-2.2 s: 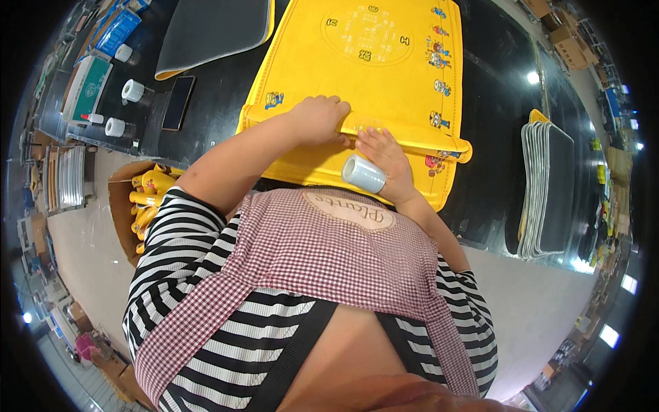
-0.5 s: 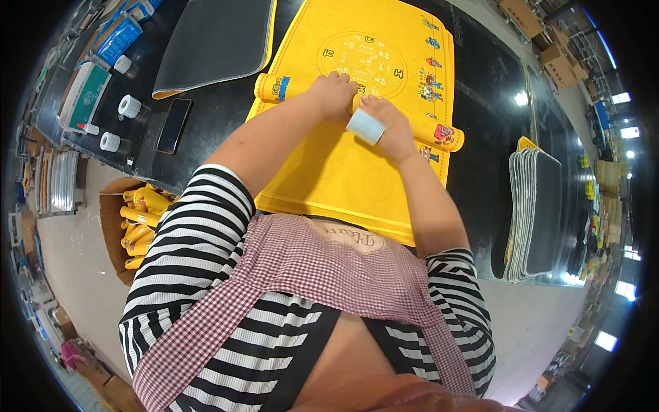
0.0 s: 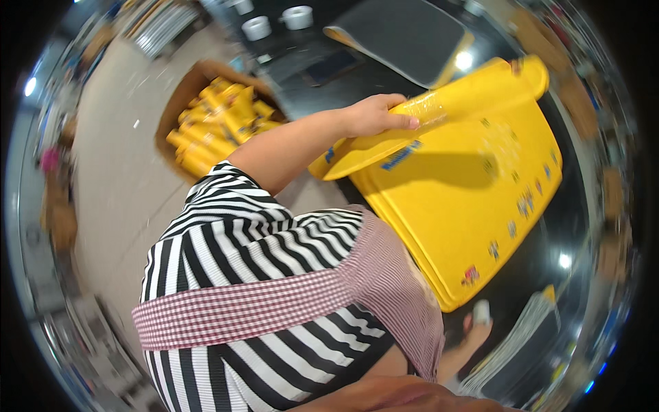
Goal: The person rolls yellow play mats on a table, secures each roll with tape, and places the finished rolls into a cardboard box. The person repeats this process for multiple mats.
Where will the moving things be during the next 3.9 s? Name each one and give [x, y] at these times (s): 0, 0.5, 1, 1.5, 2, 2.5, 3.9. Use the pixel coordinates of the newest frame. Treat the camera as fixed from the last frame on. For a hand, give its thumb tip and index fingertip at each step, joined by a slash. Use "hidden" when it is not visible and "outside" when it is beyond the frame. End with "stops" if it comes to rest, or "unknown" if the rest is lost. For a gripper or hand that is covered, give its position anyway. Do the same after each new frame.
yellow play mat with grey backing: [432, 108] [222, 106] [232, 117] stops
yellow play mat with grey backing: [494, 154] [494, 154] [494, 154] [494, 154] [501, 151] [499, 148] [571, 168]
left hand: [418, 125]/[411, 114] [231, 98]/[205, 105] [377, 146]/[380, 133] [401, 161]/[401, 140] [392, 153]/[391, 134] [388, 145]/[387, 130] unknown
right hand: [480, 313]/[482, 309] [483, 319]/[474, 322] [495, 317]/[483, 316] [477, 301]/[490, 303] [472, 275]/[484, 279] [470, 270]/[484, 271] unknown

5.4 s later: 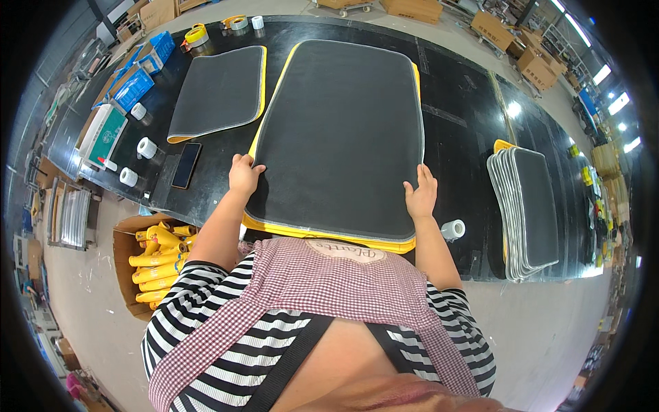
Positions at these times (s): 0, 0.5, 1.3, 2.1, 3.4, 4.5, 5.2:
yellow play mat with grey backing: [343, 124] [342, 127] [336, 129] [334, 146] [333, 145] [338, 145] [338, 133]
left hand: [264, 167]/[252, 165] [262, 187]/[254, 176] [312, 192]/[317, 177] [309, 200]/[309, 198] [289, 197]/[287, 193] [285, 190]/[281, 183] [319, 168]/[303, 138]
right hand: [408, 184]/[421, 166] [404, 234]/[399, 226] [374, 203]/[372, 188] [370, 211]/[369, 209] [387, 210]/[382, 208] [395, 204]/[395, 199] [388, 177]/[392, 154]

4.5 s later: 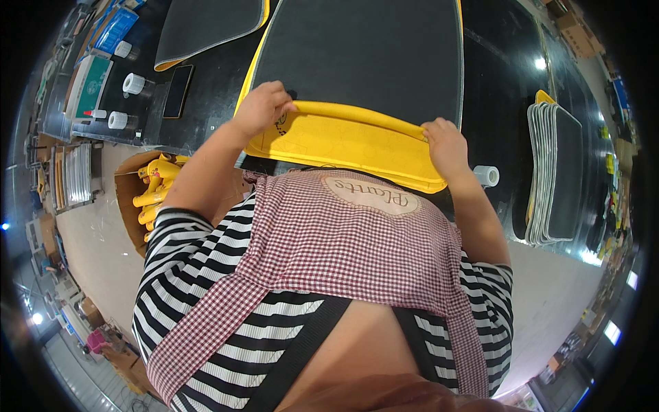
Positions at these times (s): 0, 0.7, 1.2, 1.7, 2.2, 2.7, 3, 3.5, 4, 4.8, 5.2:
yellow play mat with grey backing: [362, 57] [363, 44] [364, 31] [371, 21] [354, 89] [361, 70] [377, 44] [382, 18] [363, 106] [352, 119] [353, 117]
left hand: [294, 108]/[289, 100] [337, 83]/[316, 47] [341, 34]/[335, 25] [334, 46]/[326, 30] [325, 143]/[321, 105] [355, 83]/[354, 63] [383, 63]/[375, 33] [370, 34]/[369, 13] [330, 120]/[337, 90] [259, 109]/[250, 98] [251, 103]/[252, 102]
right hand: [425, 134]/[425, 127] [419, 100]/[426, 75] [416, 93]/[426, 70] [414, 65]/[421, 51] [404, 163]/[412, 134] [410, 122]/[419, 95] [424, 65]/[430, 47] [409, 48]/[420, 29] [392, 135]/[400, 108] [458, 152]/[464, 139] [458, 149]/[464, 137]

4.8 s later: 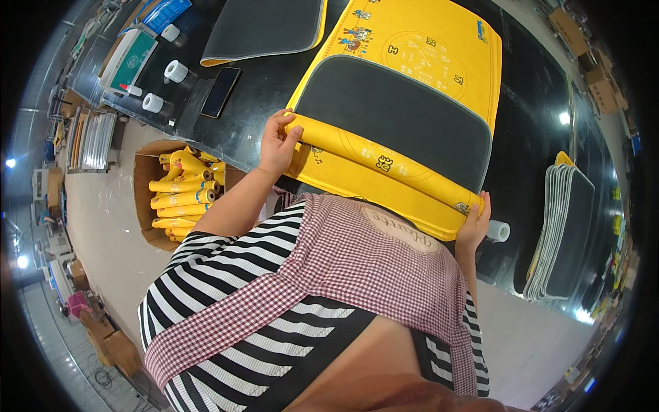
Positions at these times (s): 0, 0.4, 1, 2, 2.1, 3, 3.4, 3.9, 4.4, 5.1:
yellow play mat with grey backing: [386, 157] [388, 155] [414, 107] [385, 157] [382, 159] [405, 143] [406, 144] [403, 142] [399, 143] [386, 155]
roll of clear tape film: [497, 231] [497, 231] [497, 231] [497, 231] [497, 231] [497, 231] [497, 231] [502, 193] [421, 146] [394, 189]
left hand: [299, 128]/[293, 115] [293, 121]/[294, 120] [426, 124]/[421, 93] [362, 164]/[362, 131] [360, 168]/[358, 136] [391, 158]/[401, 127] [390, 155]/[402, 124] [392, 157]/[404, 126] [412, 150]/[422, 122] [390, 121]/[390, 108]
right hand: [477, 203]/[485, 192] [477, 201]/[484, 190] [495, 133]/[499, 122] [446, 210]/[457, 177] [446, 214]/[458, 182] [433, 176]/[452, 154] [512, 221]/[513, 205] [494, 181]/[493, 178] [416, 140]/[415, 136] [394, 175]/[419, 134]

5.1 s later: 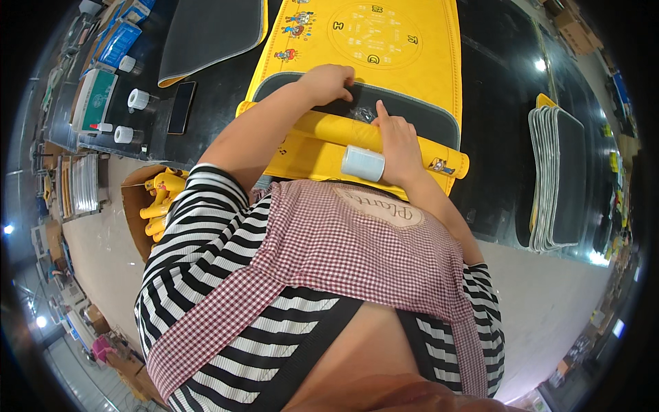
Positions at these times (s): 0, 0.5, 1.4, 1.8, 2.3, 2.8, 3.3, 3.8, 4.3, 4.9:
yellow play mat with grey backing: [352, 132] [358, 119] [370, 65] [367, 99] [372, 80] [368, 102] [370, 71] [373, 41] [256, 64] [150, 199]
roll of clear tape film: [364, 164] [361, 149] [385, 39] [372, 131] [385, 50] [375, 147] [384, 35] [373, 68] [483, 187] [458, 189]
left hand: [350, 97]/[347, 85] [339, 129]/[347, 101] [355, 77]/[361, 52] [348, 112]/[354, 83] [356, 94]/[361, 67] [352, 118]/[353, 92] [357, 95]/[367, 68] [369, 57]/[363, 36] [250, 88]/[261, 89] [130, 187]/[124, 199]
right hand: [363, 150]/[380, 103] [364, 139]/[375, 95] [380, 45]/[381, 44] [368, 130]/[365, 110] [380, 62]/[379, 56] [370, 146]/[366, 125] [385, 40]/[380, 38] [371, 78]/[370, 61] [495, 184]/[495, 176] [485, 169]/[480, 169]

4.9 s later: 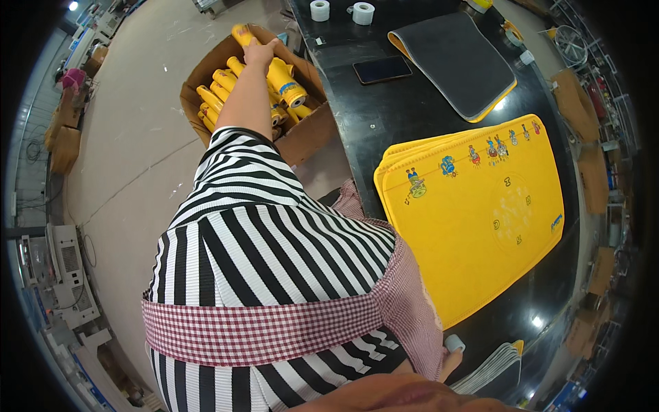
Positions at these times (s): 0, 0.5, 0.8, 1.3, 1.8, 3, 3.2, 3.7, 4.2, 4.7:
yellow play mat with grey backing: [270, 66] [287, 84] stops
yellow play mat with grey backing: [510, 214] [510, 214] [510, 214] [508, 214] [508, 216] [504, 214] [466, 189] [537, 207] [478, 214] [495, 207]
left hand: [277, 40]/[258, 37] [406, 170]/[404, 143] [405, 170]/[410, 151] [406, 167]/[406, 155] [407, 159]/[404, 154] [420, 239]/[424, 235] [440, 259]/[447, 250] [525, 122]/[539, 133] [389, 173]/[396, 179] [453, 162]/[448, 153]
right hand: [461, 348]/[457, 344] [457, 354]/[447, 349] [457, 356]/[464, 362] [465, 256]/[484, 250] [434, 194]/[452, 183] [459, 153]/[463, 145] [553, 130]/[552, 116] [525, 333]/[537, 325] [447, 319]/[464, 315] [478, 314]/[481, 304]

